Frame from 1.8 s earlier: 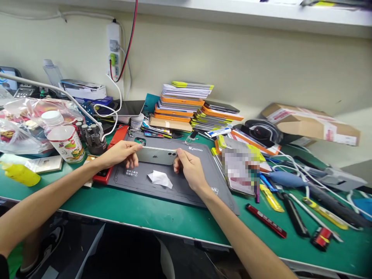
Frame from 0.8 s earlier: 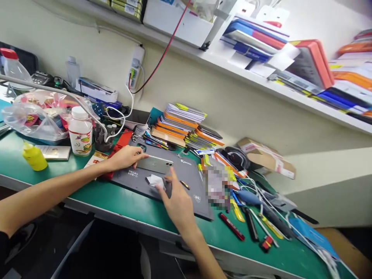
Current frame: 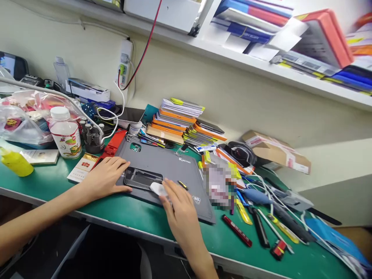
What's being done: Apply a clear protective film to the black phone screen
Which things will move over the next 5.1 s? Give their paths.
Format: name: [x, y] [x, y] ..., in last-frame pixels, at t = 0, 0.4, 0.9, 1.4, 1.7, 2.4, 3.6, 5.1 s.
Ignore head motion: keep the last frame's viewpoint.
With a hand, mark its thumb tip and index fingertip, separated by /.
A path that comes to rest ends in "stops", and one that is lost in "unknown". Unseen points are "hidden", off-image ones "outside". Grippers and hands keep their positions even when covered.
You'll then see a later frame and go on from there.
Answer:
white cleaning wipe: [158, 188] [157, 184] [156, 182] [161, 181] [161, 176] [146, 194] [161, 194] [151, 175]
left hand: [132, 189]/[131, 167] [132, 187]/[130, 169] [116, 184]/[123, 181] [114, 181]/[119, 175] [115, 181]/[121, 176] [135, 201]/[138, 186] [145, 184]/[144, 186] [116, 173]/[118, 174]
right hand: [164, 200]/[162, 187] [156, 195]/[159, 176] [152, 196]/[160, 175] [165, 188]/[165, 190] [165, 182]/[164, 180] [156, 196]/[157, 199] [182, 192]/[177, 190] [152, 181]/[154, 172]

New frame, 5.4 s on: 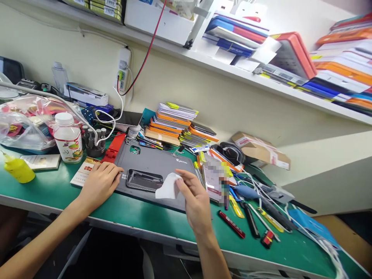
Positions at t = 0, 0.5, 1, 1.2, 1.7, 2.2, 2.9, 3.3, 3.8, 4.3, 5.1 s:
white cleaning wipe: [168, 187] [157, 185] [157, 181] [157, 178] [157, 177] [156, 179] [158, 181] [158, 176] [155, 177] [148, 178] [137, 170]
right hand: [178, 180]/[176, 173] [162, 185]/[163, 168] [156, 192]/[153, 180] [153, 194]/[154, 177] [150, 194]/[154, 176] [154, 194]/[153, 178] [155, 199]/[155, 181] [153, 191]/[153, 176] [151, 196]/[151, 178] [138, 197]/[142, 177] [117, 191]/[130, 171]

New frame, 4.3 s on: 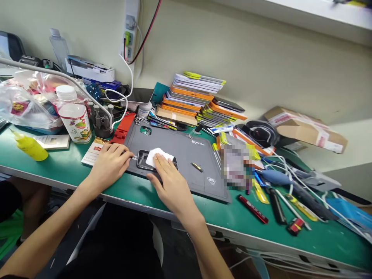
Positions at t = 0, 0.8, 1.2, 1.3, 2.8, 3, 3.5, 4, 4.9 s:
white cleaning wipe: [158, 158] [146, 150] [175, 163] [178, 170] [152, 154] [145, 151] [144, 152] [149, 157] [163, 161]
left hand: [130, 158]/[133, 156] [130, 156]/[133, 154] [132, 156]/[134, 155] [132, 157]/[134, 155] [129, 159]/[131, 157] [127, 159]/[131, 157] [118, 157]/[130, 151] [119, 156]/[130, 151] [121, 155]/[131, 153]
right hand: [148, 177]/[152, 157] [125, 171]/[139, 152] [169, 181]/[170, 163] [173, 184]/[174, 166] [134, 171]/[147, 151] [121, 175]/[136, 154] [121, 170]/[136, 153] [130, 174]/[144, 156] [146, 174]/[158, 157]

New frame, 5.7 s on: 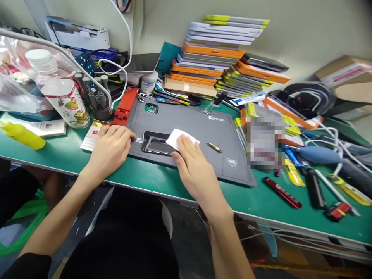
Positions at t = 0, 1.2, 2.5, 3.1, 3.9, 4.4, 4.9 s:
white cleaning wipe: [181, 139] [171, 150] [146, 133] [151, 142] [181, 139] [205, 170] [203, 151]
left hand: [130, 140]/[133, 141] [128, 142]/[132, 142] [117, 139]/[130, 140] [119, 137]/[130, 138] [119, 138]/[130, 140] [124, 136]/[132, 138] [156, 148]/[154, 125]
right hand: [174, 156]/[178, 138] [152, 171]/[165, 146] [124, 152]/[139, 133] [132, 159]/[145, 139] [174, 155]/[178, 138] [229, 168]/[215, 161] [213, 146]/[204, 147]

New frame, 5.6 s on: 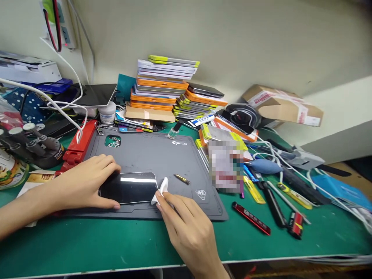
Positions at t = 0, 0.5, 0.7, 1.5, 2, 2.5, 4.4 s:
white cleaning wipe: [161, 191] [160, 195] [168, 198] [164, 203] [175, 202] stops
left hand: [119, 204]/[118, 178] [119, 204]/[117, 179] [117, 203]/[116, 178] [116, 202]/[116, 176] [113, 192]/[114, 184] [116, 190]/[120, 183] outside
right hand: [164, 203]/[155, 194] [162, 209]/[151, 200] [181, 213]/[169, 209] [155, 183]/[140, 174] [140, 179]/[134, 178] [139, 195]/[135, 182] [163, 211]/[152, 198]

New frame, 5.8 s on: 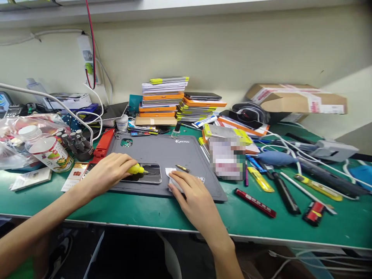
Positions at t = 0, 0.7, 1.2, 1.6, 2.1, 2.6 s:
small yellow squeeze bottle: [131, 168] [99, 171] [128, 167] [125, 164] [112, 169] [126, 174]
left hand: [132, 172]/[135, 165] [99, 177]/[103, 166] [127, 169]/[131, 163] [123, 168]/[127, 162] [113, 175]/[116, 165] [124, 177]/[128, 170]

